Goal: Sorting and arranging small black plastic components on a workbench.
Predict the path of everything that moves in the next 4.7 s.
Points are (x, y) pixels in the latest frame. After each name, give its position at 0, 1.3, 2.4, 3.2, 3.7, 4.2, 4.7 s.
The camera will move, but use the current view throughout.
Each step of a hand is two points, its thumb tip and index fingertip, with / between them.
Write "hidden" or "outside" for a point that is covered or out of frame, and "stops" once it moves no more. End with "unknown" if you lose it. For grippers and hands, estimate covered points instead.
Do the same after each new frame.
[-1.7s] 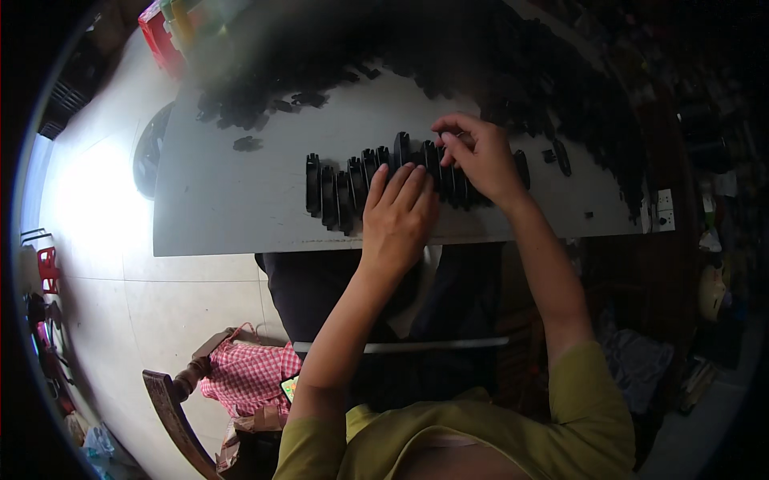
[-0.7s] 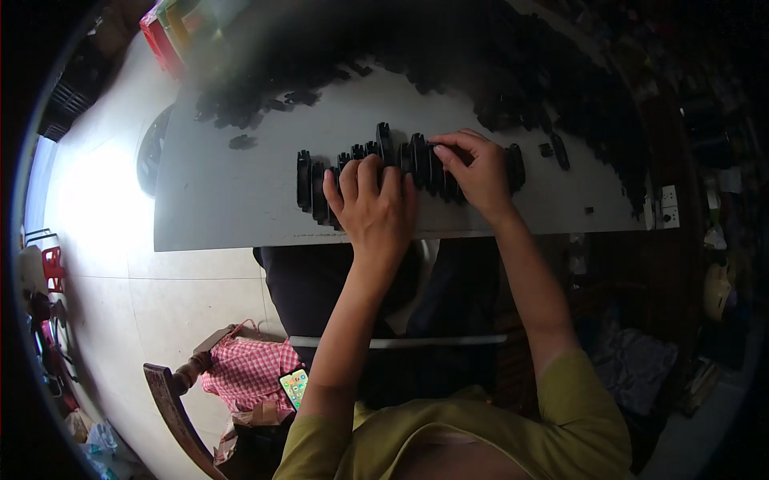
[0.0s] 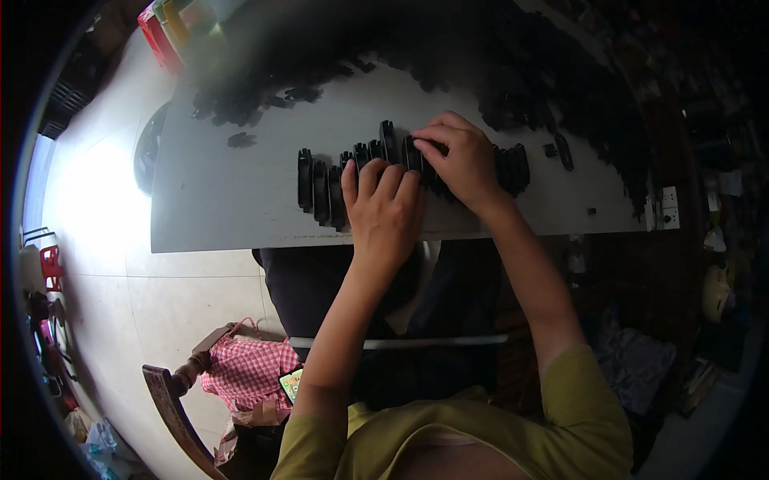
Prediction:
left hand: (415, 187)/(413, 179) (401, 205)/(404, 143) (408, 213)/(410, 168) (408, 211)/(412, 167) (403, 210)/(398, 176) (401, 208)/(397, 175) (394, 205)/(390, 180)
right hand: (419, 142)/(419, 131) (435, 88)/(427, 82) (407, 128)/(409, 124) (429, 91)/(423, 83) (419, 119)/(415, 109) (407, 161)/(401, 154) (429, 91)/(426, 84)

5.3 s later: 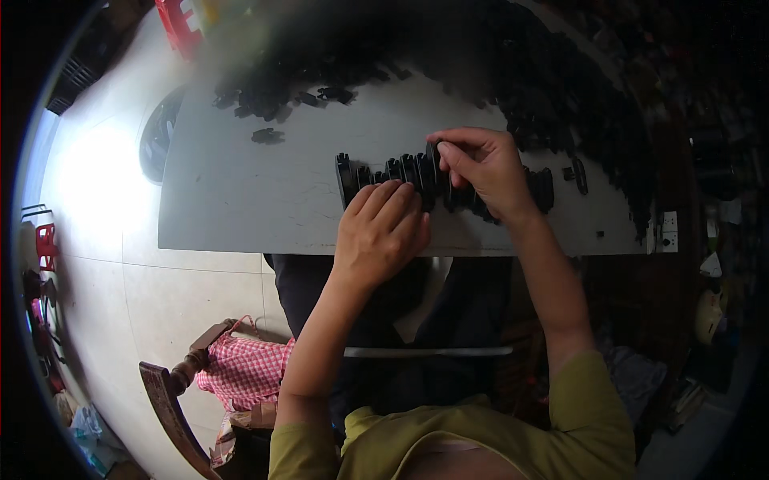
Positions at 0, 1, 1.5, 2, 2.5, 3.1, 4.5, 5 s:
left hand: (420, 214)/(418, 198) (422, 212)/(415, 197) (424, 213)/(417, 203) (383, 202)/(387, 186) (392, 209)/(394, 189) (402, 204)/(399, 194) (408, 199)/(403, 192) (411, 215)/(411, 193)
right hand: (438, 150)/(427, 138) (417, 169)/(412, 155) (428, 175)/(415, 163) (429, 168)/(408, 156) (448, 82)/(458, 92) (406, 147)/(403, 141) (447, 121)/(436, 105) (462, 114)/(449, 101)

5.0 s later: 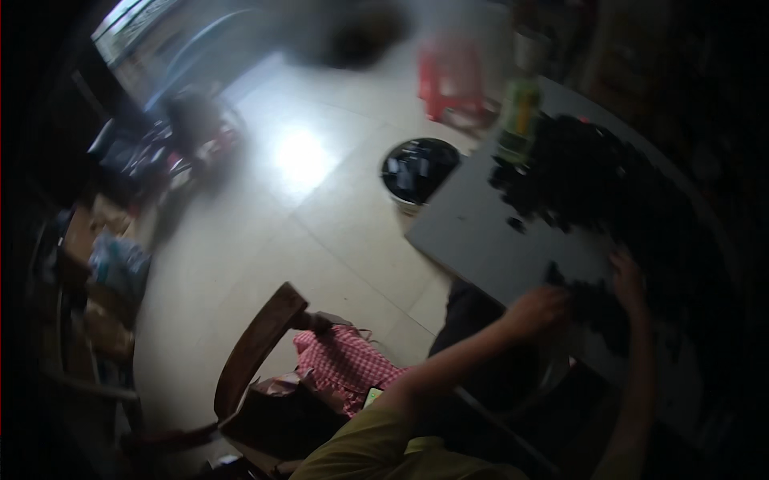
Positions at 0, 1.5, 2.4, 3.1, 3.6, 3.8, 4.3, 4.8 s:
left hand: (560, 322)/(566, 307) (552, 314)/(557, 307) (541, 301)/(546, 297) (539, 301)/(545, 292) (541, 307)/(545, 298) (541, 304)/(545, 296) (536, 306)/(538, 300) (534, 303)/(536, 297)
right hand: (615, 269)/(610, 256) (567, 286)/(569, 279) (555, 304)/(556, 300) (556, 260)/(560, 253) (555, 286)/(559, 285) (553, 291)/(557, 293) (561, 294)/(559, 289) (590, 236)/(588, 226)

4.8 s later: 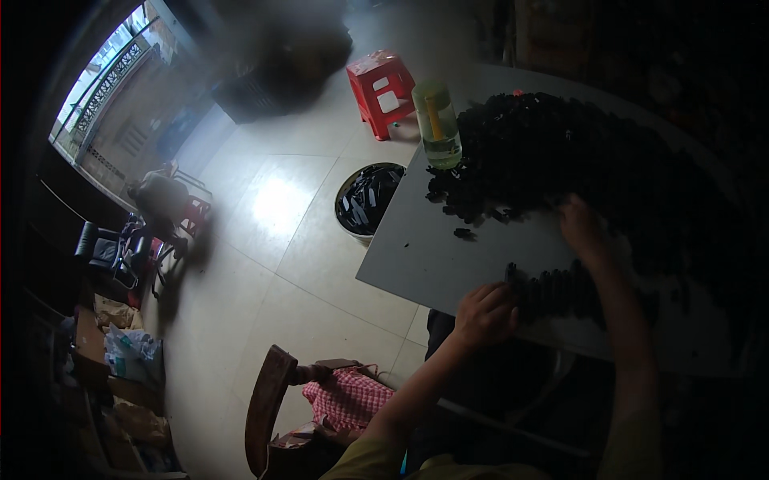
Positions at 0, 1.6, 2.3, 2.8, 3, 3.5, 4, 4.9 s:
left hand: (514, 307)/(514, 300) (502, 299)/(507, 288) stops
right hand: (565, 215)/(561, 204) (665, 298)/(668, 290) stops

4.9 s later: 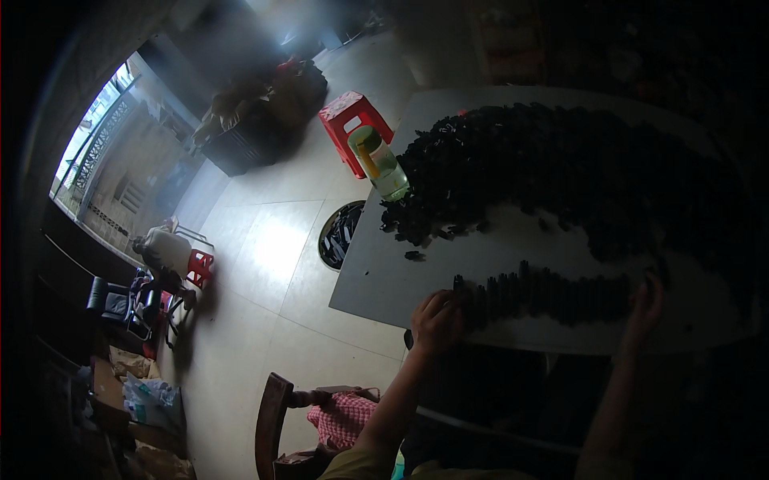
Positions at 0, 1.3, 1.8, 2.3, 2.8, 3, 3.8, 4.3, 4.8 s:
long white rod: (483, 431) (483, 431) (483, 431) (483, 431) (483, 431) (483, 431) (526, 410) (491, 366) (481, 361)
long black plastic component: (459, 287) (459, 287) (459, 287) (459, 287) (459, 287) (459, 287) (460, 297) (454, 307) (441, 318)
left hand: (457, 308)/(459, 298) (457, 308)/(460, 300) (461, 306)/(461, 298) (469, 315)/(467, 309) (470, 314)/(469, 309) (463, 312)/(464, 307) (460, 308)/(459, 288) (454, 318)/(449, 302) (437, 328)/(434, 316)
right hand: (644, 285)/(647, 273) (650, 284)/(653, 273) (538, 267)/(538, 256) (476, 280)/(472, 272) (478, 291)/(473, 287) (482, 301)/(472, 293) (531, 443)/(523, 427) (496, 386)/(501, 342) (486, 385)/(485, 343)

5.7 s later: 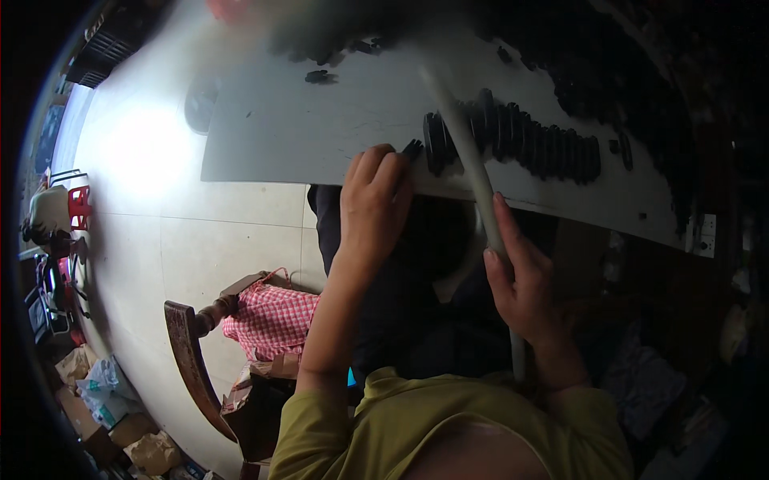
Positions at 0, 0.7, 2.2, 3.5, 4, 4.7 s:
long white rod: (490, 218) (512, 211) (494, 226) (548, 198) (521, 215) (558, 202)
long black plastic component: hidden (435, 136) (431, 151) hidden hidden hidden
long black plastic component: hidden hidden hidden (476, 121) (469, 149) (473, 155)
left hand: (406, 174)/(404, 164) (444, 197)/(434, 176) (427, 170)/(430, 162) (486, 170)/(478, 149) (460, 171)/(453, 165) (459, 174)/(458, 165)
right hand: (486, 250)/(498, 191) (503, 246)/(518, 188) (484, 251)/(481, 200) (529, 227)/(547, 173) (502, 229)/(509, 178) (529, 234)/(556, 182)

